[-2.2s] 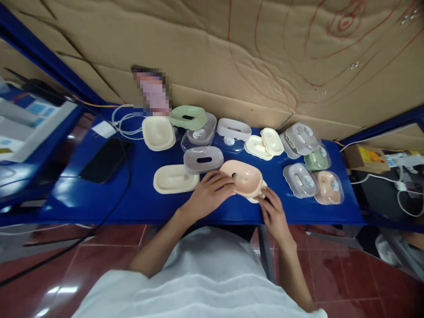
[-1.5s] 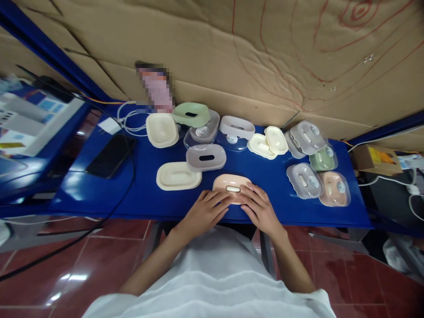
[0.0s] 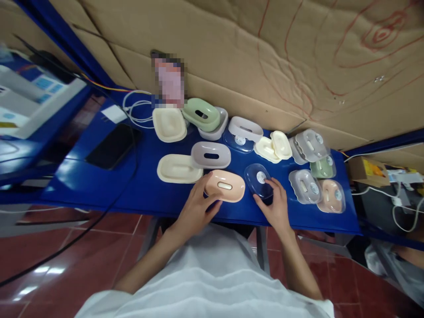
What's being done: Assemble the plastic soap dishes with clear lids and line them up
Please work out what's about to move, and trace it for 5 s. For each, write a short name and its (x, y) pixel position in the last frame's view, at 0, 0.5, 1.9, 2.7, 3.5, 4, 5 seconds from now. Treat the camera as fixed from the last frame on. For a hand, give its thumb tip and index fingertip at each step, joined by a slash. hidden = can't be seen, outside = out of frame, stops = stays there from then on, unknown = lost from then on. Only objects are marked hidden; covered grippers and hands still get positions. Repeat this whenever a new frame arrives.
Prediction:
pink slotted soap dish shell: (225, 186) (226, 190) (227, 194) (254, 189) (338, 193) (344, 172) (333, 152)
clear lid with sticker: (259, 181) (236, 165) (228, 194) (257, 188) (340, 192) (346, 171) (335, 151)
cream soap dish base: (180, 169) (180, 169) (180, 169) (178, 169) (213, 183) (214, 182) (221, 189)
lavender slotted soap dish shell: (211, 155) (211, 155) (211, 155) (211, 155) (219, 161) (220, 160) (230, 170)
left hand: (217, 201)/(223, 197) (213, 202)/(218, 193) (216, 208)/(217, 186) (192, 197)/(194, 185) (211, 202)/(216, 199) (212, 202)/(217, 199) (214, 202)/(223, 198)
right hand: (256, 196)/(265, 182) (244, 178)/(242, 163) (235, 210)/(224, 199) (258, 206)/(265, 191) (326, 197)/(348, 198) (333, 174)/(354, 174) (236, 183)/(231, 177)

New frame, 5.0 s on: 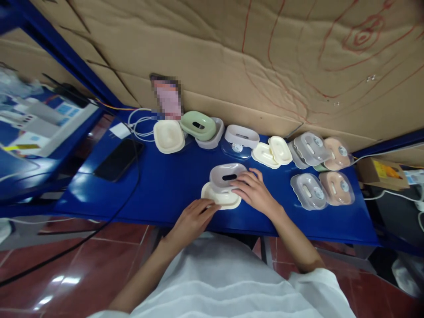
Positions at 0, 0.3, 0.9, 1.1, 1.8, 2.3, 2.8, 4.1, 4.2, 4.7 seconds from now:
cream soap dish base: (221, 197) (217, 192) (212, 184) (211, 182) hidden hidden hidden hidden hidden hidden
lavender slotted soap dish shell: (228, 177) (216, 186) (211, 183) (210, 182) (211, 182) (181, 173) stops
clear lid with sticker: (237, 149) (237, 149) (235, 149) (234, 153) (211, 181) (181, 171) stops
cream soap dish base: (264, 155) (264, 155) (264, 155) (264, 155) (264, 155) (261, 154) (224, 179) (226, 187) stops
lavender slotted soap dish shell: (242, 136) (242, 136) (242, 136) (242, 136) (242, 136) (242, 136) (239, 137) (228, 150) (229, 148) (237, 164)
left hand: (211, 210)/(220, 207) (210, 203)/(217, 192) (206, 197)/(208, 189) (206, 196)/(205, 184) (210, 199)/(202, 177) (184, 189)/(167, 169) (219, 196)/(229, 192) (215, 201)/(221, 192) (215, 202)/(221, 194) (214, 201)/(220, 189)
right hand: (233, 190)/(228, 185) (222, 204)/(213, 197) (240, 161)/(241, 147) (242, 166)/(239, 154) (223, 193)/(207, 188) (246, 165)/(247, 156) (246, 157)/(245, 141) (238, 168)/(230, 156) (238, 166)/(230, 153) (236, 181)/(235, 167)

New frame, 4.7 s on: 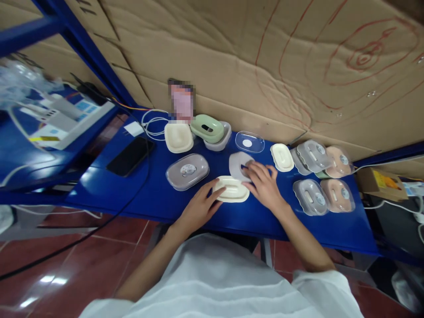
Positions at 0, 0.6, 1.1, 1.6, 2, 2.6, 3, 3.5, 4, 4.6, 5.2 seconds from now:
lavender slotted soap dish shell: (187, 172) (187, 172) (187, 172) (187, 172) (187, 172) (187, 172) (190, 170) (249, 168) (255, 163) stops
clear lid with sticker: (187, 170) (187, 170) (187, 170) (187, 170) (187, 170) (187, 170) (190, 168) (249, 166) (256, 161) stops
lavender slotted soap dish shell: (243, 166) (229, 184) (230, 185) (230, 184) (228, 183) (226, 182) (241, 155) (253, 142) stops
clear lid with sticker: (249, 142) (249, 142) (249, 157) (248, 159) (228, 180) (226, 181) (242, 153) (254, 141) stops
clear lid with sticker: hidden hidden hidden hidden hidden hidden hidden hidden hidden (211, 178) (228, 193)
left hand: (219, 201)/(226, 189) (219, 197)/(223, 189) (220, 199)/(221, 190) (220, 198)/(222, 186) (220, 197)/(215, 173) (219, 196)/(217, 178) (195, 186)/(191, 171) (222, 169)/(233, 160) (221, 166)/(227, 153) (209, 191)/(210, 183) (222, 207)/(230, 199)
right hand: (242, 182)/(241, 169) (237, 197)/(228, 189) (260, 159)/(254, 155) (249, 173)/(248, 159) (240, 194)/(227, 184) (227, 199)/(216, 189) (247, 170)/(243, 158) (240, 184)/(235, 172) (232, 188)/(225, 188) (242, 181)/(233, 177) (279, 165)/(277, 161)

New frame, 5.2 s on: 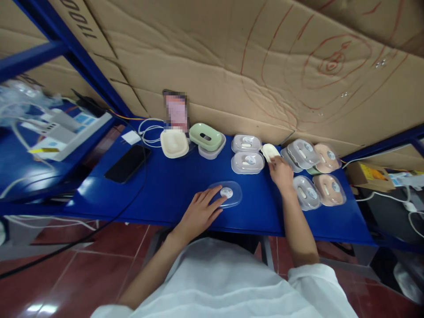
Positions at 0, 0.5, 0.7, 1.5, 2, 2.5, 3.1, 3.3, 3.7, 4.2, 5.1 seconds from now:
clear lid with sticker: (225, 193) (214, 182) (227, 197) (222, 197) (220, 198) (231, 186) (241, 188) (241, 188) (241, 188) (236, 187) (218, 198)
cream soap dish base: (271, 155) (228, 199) (224, 202) (220, 198) (219, 199) (193, 195) (172, 188) (174, 185) (199, 196) (200, 196) hidden
lavender slotted soap dish shell: (213, 147) (213, 147) (213, 147) (213, 147) (213, 147) (213, 147) (204, 179) (207, 185) (212, 181) (192, 193) (213, 199)
left hand: (220, 208)/(227, 199) (205, 203)/(209, 191) (224, 214)/(229, 205) (214, 213)/(220, 194) (212, 214)/(217, 194) (183, 211)/(186, 201) (166, 205)/(165, 199) (172, 200)/(172, 195) (189, 210)/(190, 200) (191, 212)/(197, 199) (211, 217)/(210, 188)
right hand: (272, 164)/(270, 161) (243, 213)/(238, 204) (236, 213)/(235, 198) (231, 214)/(220, 202) (233, 214)/(219, 204) (228, 184)/(221, 175) (205, 189)/(205, 184) (206, 200)/(205, 193) (210, 200)/(208, 188) (225, 206)/(219, 193) (226, 216)/(216, 204)

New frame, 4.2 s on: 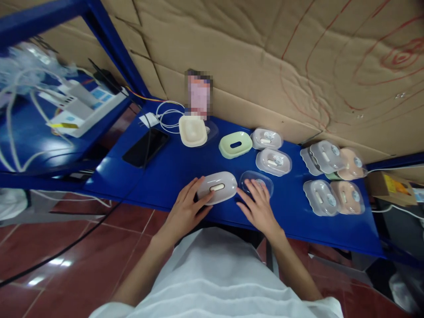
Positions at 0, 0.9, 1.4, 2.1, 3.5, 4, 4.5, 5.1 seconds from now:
clear lid with sticker: (256, 185) (237, 194) (237, 194) (263, 198) (302, 170) stops
lavender slotted soap dish shell: (217, 187) (236, 196) (236, 195) (262, 199) (301, 171) stops
green slotted soap dish shell: (235, 144) (235, 144) (235, 144) (235, 144) (260, 180) (226, 183) (267, 187) (240, 185)
cream soap dish base: (193, 130) (193, 130) (193, 130) (193, 130) (224, 184) (227, 184) (268, 188) hidden
clear lid with sticker: (209, 131) (209, 131) (209, 131) (209, 131) (209, 131) (209, 131) (210, 136) (249, 183)
left hand: (207, 203)/(215, 192) (227, 211)/(229, 182) (227, 210)/(229, 182) (225, 205)/(227, 180) (220, 201)/(218, 191) (220, 197)/(227, 182) (211, 152)/(206, 137) (231, 200)/(235, 188)
right hand: (241, 201)/(236, 188) (241, 211)/(234, 199) (241, 212)/(233, 199) (260, 214)/(261, 200) (265, 197)/(261, 189) (231, 199)/(225, 192) (272, 206)/(269, 195) (242, 202)/(241, 186)

